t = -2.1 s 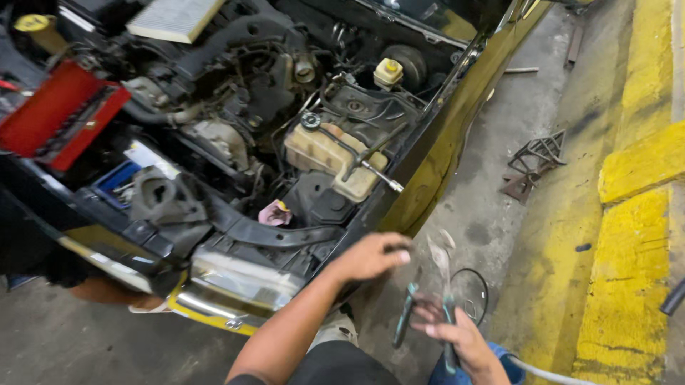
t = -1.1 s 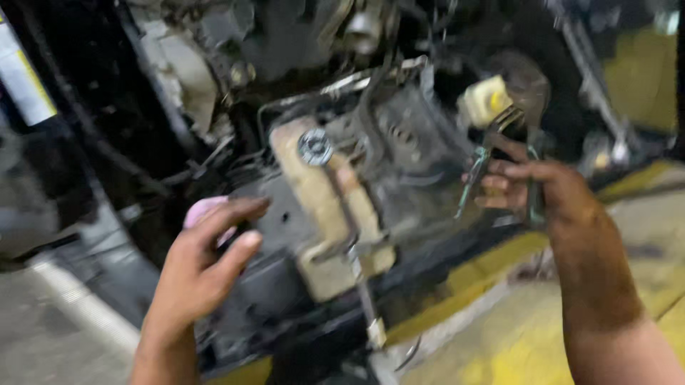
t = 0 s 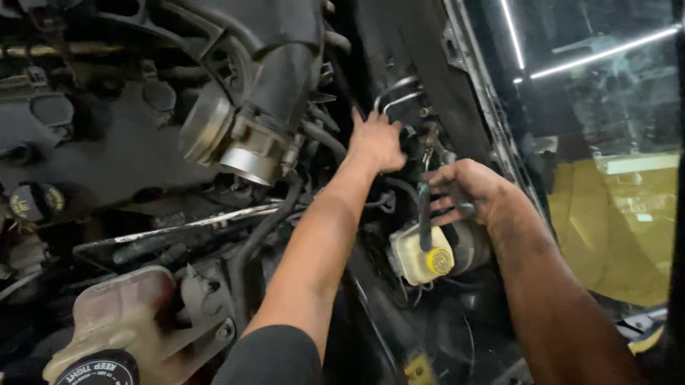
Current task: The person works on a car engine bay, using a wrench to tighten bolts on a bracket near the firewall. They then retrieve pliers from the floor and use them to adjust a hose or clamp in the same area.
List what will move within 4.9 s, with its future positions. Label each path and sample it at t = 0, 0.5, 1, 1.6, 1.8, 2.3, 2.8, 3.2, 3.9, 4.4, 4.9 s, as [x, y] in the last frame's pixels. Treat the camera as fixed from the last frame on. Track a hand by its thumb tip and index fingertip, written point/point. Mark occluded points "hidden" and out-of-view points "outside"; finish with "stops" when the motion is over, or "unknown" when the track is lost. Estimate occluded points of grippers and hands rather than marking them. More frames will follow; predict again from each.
slip-joint pliers with teal and black handles: [437, 180] [433, 169] [430, 137] [425, 123] [429, 123] [430, 126] [432, 124] [422, 112] [419, 119] [417, 124] [436, 145]
left hand: [396, 158]/[392, 130] [398, 163]/[413, 112] [416, 128]/[413, 111] [413, 120]/[401, 95] [409, 125]/[406, 94] [414, 125]/[418, 84] [430, 152]/[416, 88] [433, 142]/[408, 98] [432, 132]/[401, 91] [394, 117]/[388, 100] [403, 131]/[402, 127]
right hand: [434, 178]/[420, 179] [426, 175]/[424, 181] [441, 129]/[424, 155] [446, 152]/[439, 141] [442, 143]/[432, 141] [446, 138]/[436, 136] [440, 134]/[438, 135] [427, 66]/[427, 104] [455, 134]/[394, 80] [441, 132]/[439, 105] [451, 169]/[466, 120]

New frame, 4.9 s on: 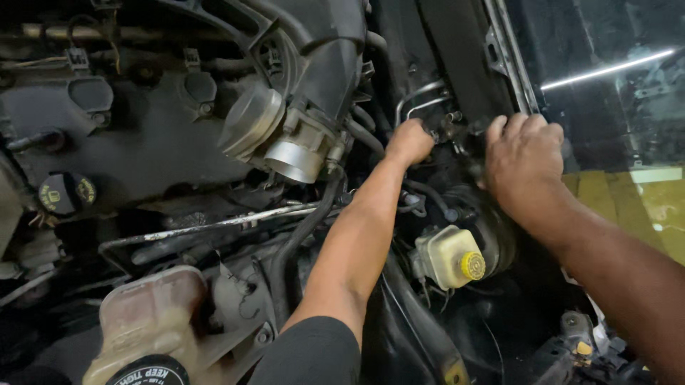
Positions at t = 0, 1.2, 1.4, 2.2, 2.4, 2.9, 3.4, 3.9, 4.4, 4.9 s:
slip-joint pliers with teal and black handles: [471, 145] [466, 159] [460, 157] [460, 159] [460, 160] [462, 168] [459, 171] [461, 175] [458, 177] [458, 182]
left hand: [425, 132]/[422, 128] [469, 200]/[461, 183] [468, 203]/[459, 183] [464, 190]/[449, 189] [468, 192]/[454, 187] [464, 191]/[459, 191] [462, 192]/[463, 190] [454, 190]/[457, 192] [450, 194]/[456, 196] [475, 165]/[469, 181]
right hand: [487, 170]/[503, 120] [493, 167]/[504, 175] [483, 165]/[496, 170] [487, 170]/[503, 171] [482, 173]/[500, 173] [476, 182]/[489, 187] [463, 180]/[462, 187] [467, 187]/[461, 192] [457, 195]/[453, 200] [457, 195]/[450, 205]

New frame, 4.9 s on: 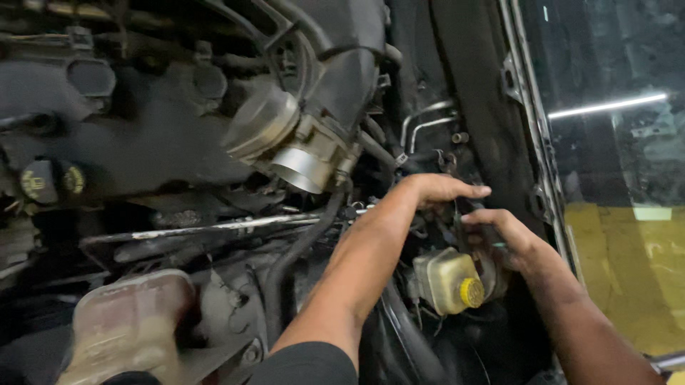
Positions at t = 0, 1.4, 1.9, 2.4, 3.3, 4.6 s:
slip-joint pliers with teal and black handles: [469, 205] [479, 200] [477, 191] [479, 184] [470, 196] [472, 202]
left hand: [488, 190]/[477, 204] [471, 213]/[466, 215] [466, 218]/[456, 216] [471, 221]/[460, 220] [462, 228]/[460, 227] [445, 189]/[440, 181]
right hand: [466, 218]/[458, 227] [489, 228]/[489, 227] [500, 219]/[498, 221] [503, 209]/[504, 216] [485, 220]/[485, 229] [487, 226]/[486, 228]

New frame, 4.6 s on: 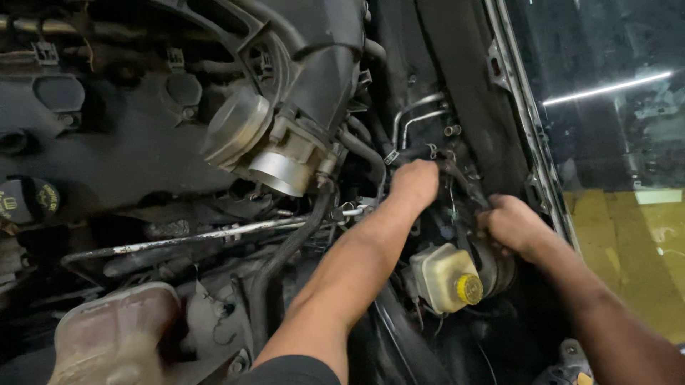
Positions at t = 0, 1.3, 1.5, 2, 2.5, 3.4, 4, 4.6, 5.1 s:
slip-joint pliers with teal and black handles: [462, 195] [522, 93] [524, 75] [486, 82] [462, 148] [472, 149] stops
left hand: [435, 183]/[430, 176] [403, 118]/[418, 130] [383, 110]/[407, 116] [416, 107]/[382, 82] [444, 121]/[440, 105] [465, 141]/[466, 124] [454, 164]/[461, 119] [464, 184]/[449, 113] [462, 183]/[450, 113]
right hand: [480, 219]/[479, 220] [594, 153]/[601, 120] [600, 142]/[611, 100] [569, 142]/[544, 124] [506, 183]/[493, 182] [499, 185]/[487, 185] [493, 176]/[482, 171] [492, 153]/[514, 124] [535, 138]/[520, 87]

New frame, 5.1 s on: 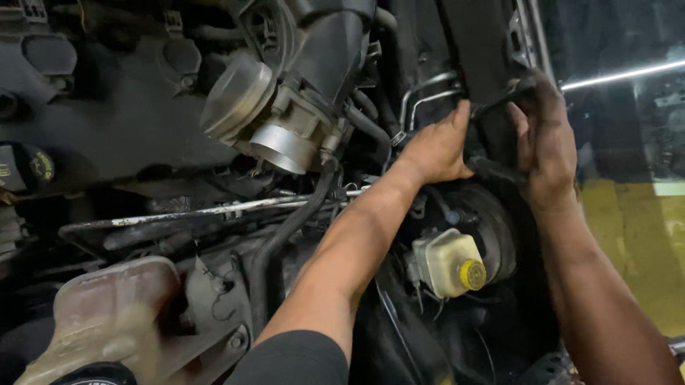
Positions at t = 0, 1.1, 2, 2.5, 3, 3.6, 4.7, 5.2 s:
slip-joint pliers with teal and black handles: [484, 137] [441, 86] [488, 128] [442, 146] [488, 159] [479, 180] [481, 166] [474, 170]
left hand: [471, 174]/[463, 100] [471, 124]/[422, 90] [446, 101]/[449, 100] [437, 78]/[438, 111] [436, 96]/[432, 109] [448, 167]/[440, 168] [478, 164]/[487, 170] [465, 129]/[482, 152]
right hand: [554, 125]/[541, 73] [444, 23]/[421, 20] [573, 123]/[570, 105] [442, 171]/[442, 173] [483, 151]/[468, 176] [468, 181]/[472, 199] [483, 161]/[500, 166] [466, 168]/[487, 177]

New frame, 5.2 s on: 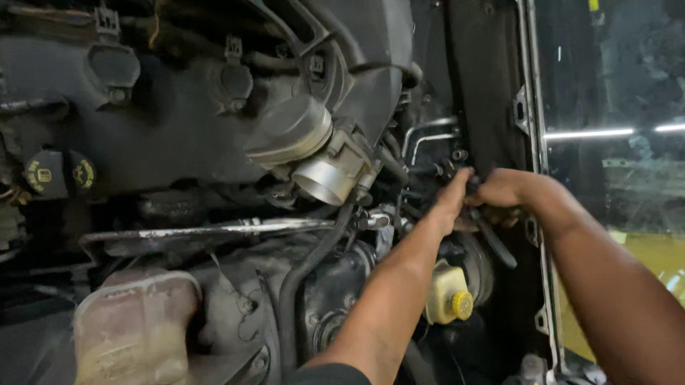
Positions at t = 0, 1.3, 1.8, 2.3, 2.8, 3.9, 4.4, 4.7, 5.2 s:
slip-joint pliers with teal and black handles: [475, 203] [460, 206] [459, 205] [450, 209] [460, 208] [447, 201] [448, 186] [446, 189] [462, 200]
left hand: [471, 167]/[481, 186] [459, 177]/[465, 194] [432, 163]/[431, 159] [431, 165]/[429, 167] [434, 164]/[431, 163] [427, 155]/[425, 157] stops
right hand: [470, 202]/[485, 210] [455, 231]/[449, 235] [457, 233]/[452, 241] [444, 241]/[452, 245] [453, 236]/[451, 241] [429, 224]/[439, 229] [429, 198]/[431, 211] [427, 203]/[456, 214] [453, 212]/[448, 219]

